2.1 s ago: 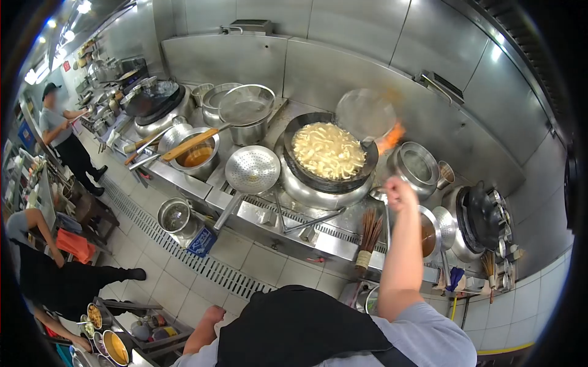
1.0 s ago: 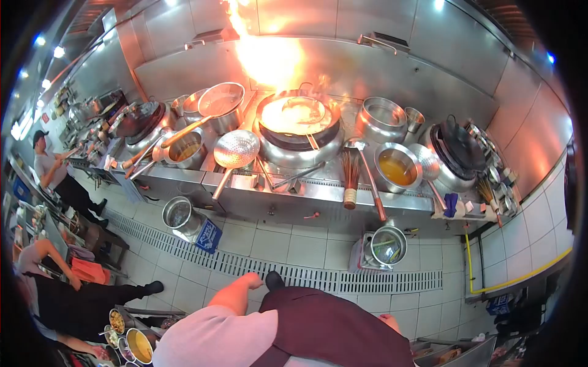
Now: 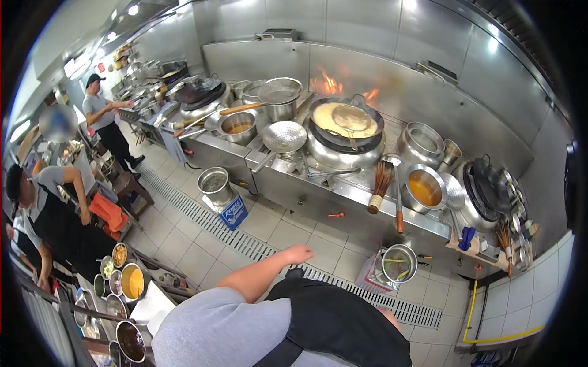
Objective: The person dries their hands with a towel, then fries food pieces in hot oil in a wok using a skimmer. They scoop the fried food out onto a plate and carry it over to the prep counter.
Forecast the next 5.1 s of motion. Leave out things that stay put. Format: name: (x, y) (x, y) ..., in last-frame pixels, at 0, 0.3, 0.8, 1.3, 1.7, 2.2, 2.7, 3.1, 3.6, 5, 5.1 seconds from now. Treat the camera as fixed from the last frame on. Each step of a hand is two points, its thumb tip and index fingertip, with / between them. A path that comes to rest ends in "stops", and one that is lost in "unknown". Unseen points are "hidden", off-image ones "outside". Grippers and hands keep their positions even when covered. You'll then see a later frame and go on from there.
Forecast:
wire mesh skimmer with metal handle: (351, 117) (351, 117) (351, 117) (351, 117) (351, 117) (351, 117) (351, 115) (377, 97) (369, 93) (357, 90) (359, 88)
large perforated steel strainer ladle: (284, 137) (284, 137) (284, 137) (284, 137) (284, 137) (284, 137) (284, 137) (284, 137) (286, 136) (335, 100) (338, 104)
left hand: (311, 256)/(306, 257) (380, 272)/(378, 269) (338, 251)/(333, 260) (305, 249)/(307, 248) (304, 222)/(305, 223) (241, 158)/(241, 155) (251, 269)/(250, 270) (250, 227)/(249, 230) (260, 158)/(264, 166) (331, 113)/(330, 115) (336, 114)/(334, 116)
right hand: (374, 307)/(372, 311) (338, 277)/(339, 270) (326, 270)/(323, 263) (283, 245)/(274, 229) (277, 215)/(276, 209) (304, 162)/(306, 168) (362, 132)/(357, 136) (396, 126)/(395, 127) (388, 121)/(389, 123) (376, 122)/(375, 124) (376, 120)/(375, 123)

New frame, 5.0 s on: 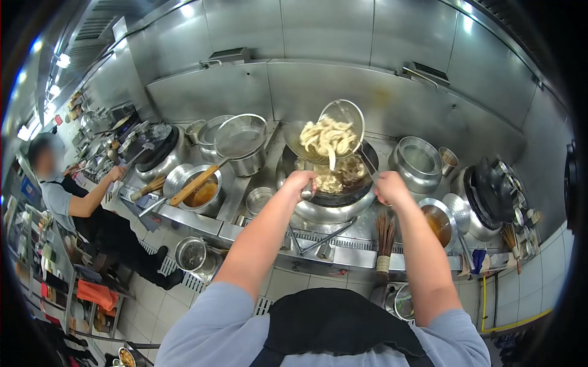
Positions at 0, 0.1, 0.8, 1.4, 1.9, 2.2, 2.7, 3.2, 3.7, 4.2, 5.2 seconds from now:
wire mesh skimmer with metal handle: (341, 126) (342, 122) (338, 163) (324, 156) (357, 129) (334, 150) (355, 121) (348, 170) (327, 155) stops
large perforated steel strainer ladle: (312, 143) (317, 149) (297, 124) (290, 123) (296, 151) (328, 157) (315, 153) (307, 121) (302, 120) (294, 122) (289, 128)
left hand: (314, 175)/(314, 179) (321, 175)/(319, 180) (290, 156)/(290, 161) (276, 157)/(276, 161) (287, 181)/(285, 184) (328, 172)/(326, 175) (306, 183)/(307, 187) (293, 154)/(296, 159) (286, 155)/(290, 158) (280, 158)/(284, 161) (274, 166)/(279, 169)
right hand: (379, 183)/(377, 186) (379, 182)/(377, 184) (393, 188)/(394, 190) (352, 191)/(354, 191) (394, 183)/(393, 181) (355, 209)/(360, 199) (403, 187)/(401, 178) (388, 189)/(392, 191) (353, 189)/(357, 191) (365, 192)/(365, 191) (353, 186)/(356, 188)

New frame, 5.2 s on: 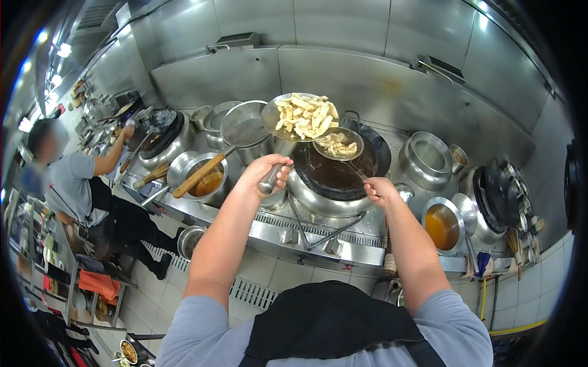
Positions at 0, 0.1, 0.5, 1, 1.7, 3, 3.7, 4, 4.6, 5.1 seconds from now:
wire mesh skimmer with metal handle: (338, 144) (342, 145) (334, 149) (345, 148) (311, 135) (240, 128) stops
large perforated steel strainer ladle: (300, 117) (296, 119) (287, 125) (267, 154) (258, 188) (262, 191) stops
small steel bowl: hidden hidden hidden hidden hidden outside outside outside (276, 332) (387, 220)
left hand: (285, 158)/(290, 161) (282, 161)/(287, 164) (271, 167)/(276, 170) (248, 204)/(255, 205) (249, 228)/(253, 229) outside outside outside (269, 337)/(246, 329) (369, 206)/(373, 202)
right hand: (365, 181)/(368, 183) (372, 184)/(375, 186) (368, 191)/(370, 191) (395, 190)/(395, 186) (353, 175)/(353, 174) (243, 248)/(245, 242) (286, 343)/(281, 339) outside (282, 300)/(271, 307) (375, 209)/(378, 199)

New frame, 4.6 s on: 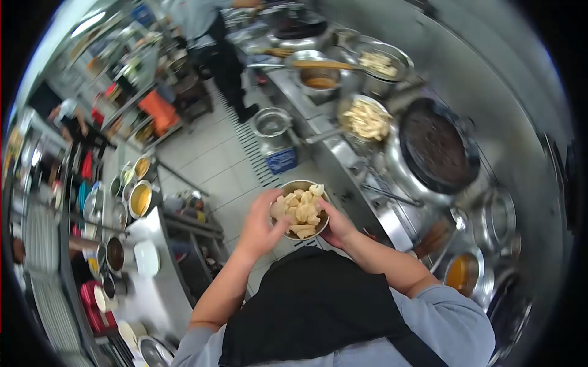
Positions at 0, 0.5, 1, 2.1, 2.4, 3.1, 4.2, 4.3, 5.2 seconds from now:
wire mesh skimmer with metal handle: (379, 63) (379, 63) (379, 63) (379, 63) (379, 63) (379, 63) (382, 63) (384, 60) (135, 285)
small steel bowl: (300, 209) (450, 208) (468, 211) (514, 135) (531, 75) (127, 286) stops
left hand: (284, 215)/(274, 193) (442, 192)/(446, 195) (462, 181)/(469, 185) (287, 282)/(286, 278) (255, 329)/(256, 324) outside/(218, 366) (225, 277)/(224, 276) (223, 275)/(223, 274) outside
right hand: (321, 198)/(306, 199) (446, 196)/(451, 195) (465, 186)/(468, 184) (509, 103)/(509, 86) unknown

